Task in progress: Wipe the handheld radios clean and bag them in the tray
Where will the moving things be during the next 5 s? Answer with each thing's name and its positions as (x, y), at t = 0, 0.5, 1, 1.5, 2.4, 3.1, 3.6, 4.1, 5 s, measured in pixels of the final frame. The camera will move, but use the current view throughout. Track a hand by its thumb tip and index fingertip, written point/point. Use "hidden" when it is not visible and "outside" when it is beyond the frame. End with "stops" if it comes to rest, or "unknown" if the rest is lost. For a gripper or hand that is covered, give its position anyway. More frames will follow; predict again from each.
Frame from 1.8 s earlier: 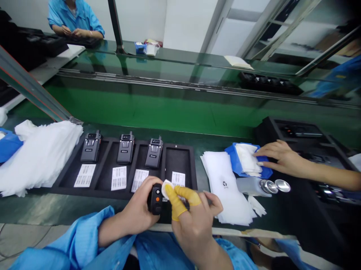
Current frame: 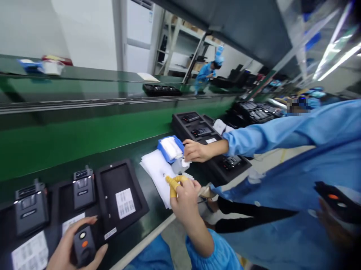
black handheld radio: (84, 245) (91, 246) (97, 248) (102, 255) (107, 249) (117, 187) (114, 182) stops
black handheld radio: (83, 190) (83, 190) (83, 190) (83, 190) (83, 190) (83, 190) (88, 194) (72, 236) (76, 259)
small white wiping cloth: (169, 179) (192, 171) (181, 168) (96, 244) (113, 228) (130, 220) (141, 215) (117, 212) (77, 240)
right hand: (176, 191)/(169, 187) (199, 178)/(194, 179) (183, 178)/(180, 179) (119, 242)/(99, 248) (131, 233)/(117, 236) unknown

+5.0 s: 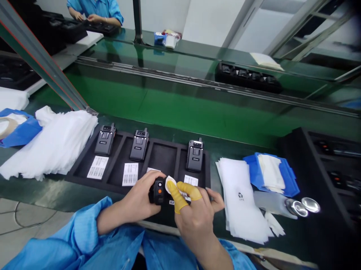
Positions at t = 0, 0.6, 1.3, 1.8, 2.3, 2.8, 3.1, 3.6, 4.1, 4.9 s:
black handheld radio: (157, 191) (157, 194) (158, 193) (158, 191) (157, 191) (158, 177) (163, 152) stops
black handheld radio: (139, 146) (139, 146) (139, 146) (139, 146) (139, 146) (139, 146) (139, 146) (139, 145) (136, 185) (139, 189)
small white wiping cloth: (170, 184) (162, 182) (169, 185) (174, 180) (174, 181) (185, 180) (188, 187) (186, 188) (164, 180) (152, 178)
left hand: (153, 203)/(166, 180) (155, 203)/(166, 180) (153, 204)/(166, 180) (152, 202)/(166, 179) (153, 201)/(165, 178) (162, 186)/(162, 158) (171, 146)/(160, 125) (146, 147)/(132, 128) (133, 198)/(144, 174) (134, 200)/(147, 177)
right hand: (186, 196)/(170, 190) (180, 194)/(166, 190) (185, 196)/(170, 193) (188, 192)/(174, 189) (187, 192)/(175, 188) (197, 193)/(187, 193) (202, 202)/(198, 211) (197, 204)/(193, 207) (175, 191)/(165, 185) (168, 188)/(150, 183)

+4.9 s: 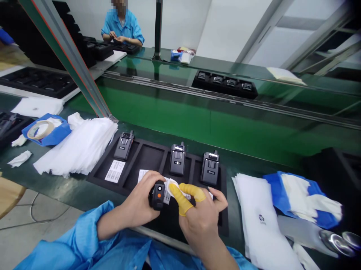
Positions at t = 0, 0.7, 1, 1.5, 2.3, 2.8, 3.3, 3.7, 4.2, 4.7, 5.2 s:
black handheld radio: (158, 195) (158, 198) (159, 196) (159, 198) (160, 197) (159, 197) (151, 152) stops
black handheld radio: (124, 146) (124, 146) (124, 146) (124, 146) (124, 146) (124, 146) (124, 146) (124, 143) (121, 142) (156, 194) (155, 196)
small white wiping cloth: (171, 186) (162, 188) (171, 189) (165, 195) (174, 185) (179, 190) (188, 197) (194, 203) (186, 202) (172, 186) (171, 189)
left hand: (152, 206)/(166, 185) (158, 205)/(168, 187) (153, 206)/(167, 184) (157, 207)/(169, 186) (154, 207)/(169, 187) (153, 207)/(168, 185) (158, 153)/(147, 133) (144, 145)/(135, 131) (128, 149)/(121, 138) (152, 203)/(164, 181) (152, 204)/(164, 184)
right hand: (188, 198)/(170, 190) (177, 202)/(162, 193) (188, 203)/(173, 195) (184, 207)/(168, 204) (191, 197)/(175, 190) (194, 204)/(181, 199) (200, 214)/(196, 221) (205, 220)/(201, 223) (197, 218)/(192, 219) (183, 199)/(172, 188) (188, 204)/(173, 198)

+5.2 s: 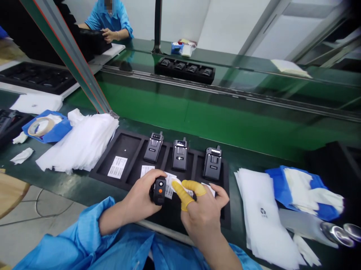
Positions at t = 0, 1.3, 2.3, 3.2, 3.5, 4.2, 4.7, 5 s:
small white wiping cloth: (175, 184) (161, 185) (161, 187) (160, 183) (172, 180) (164, 183) (170, 185) (175, 189)
right hand: (192, 198)/(176, 192) (178, 198)/(161, 190) (178, 197)/(158, 190) (181, 191)/(165, 188) (189, 192)/(171, 183) (182, 194)/(165, 186) (186, 202)/(171, 193) (187, 202)/(175, 196)

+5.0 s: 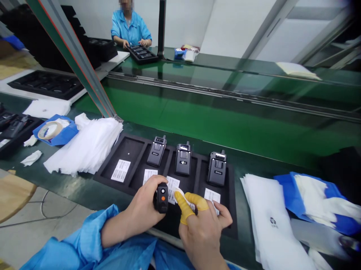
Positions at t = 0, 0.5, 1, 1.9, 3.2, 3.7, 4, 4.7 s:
small white wiping cloth: (178, 194) (179, 188) (167, 192) (181, 195) hidden (166, 187) (165, 191) (172, 184)
right hand: (191, 209)/(178, 201) (191, 204)/(179, 194) (182, 209)/(169, 204) (193, 214)/(189, 223) unknown

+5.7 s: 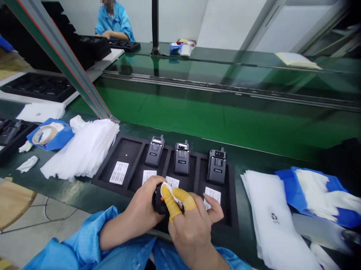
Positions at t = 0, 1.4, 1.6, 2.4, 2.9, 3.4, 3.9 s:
black handheld radio: (160, 199) (126, 146) stops
small white wiping cloth: (165, 189) hidden hidden (199, 191) (198, 189) (248, 202) outside
left hand: (161, 207)/(166, 185) (117, 173)/(120, 165) (117, 176)/(119, 169) (129, 172)/(128, 162) (127, 172)/(127, 164) (126, 168)/(128, 164) (144, 174)/(149, 164)

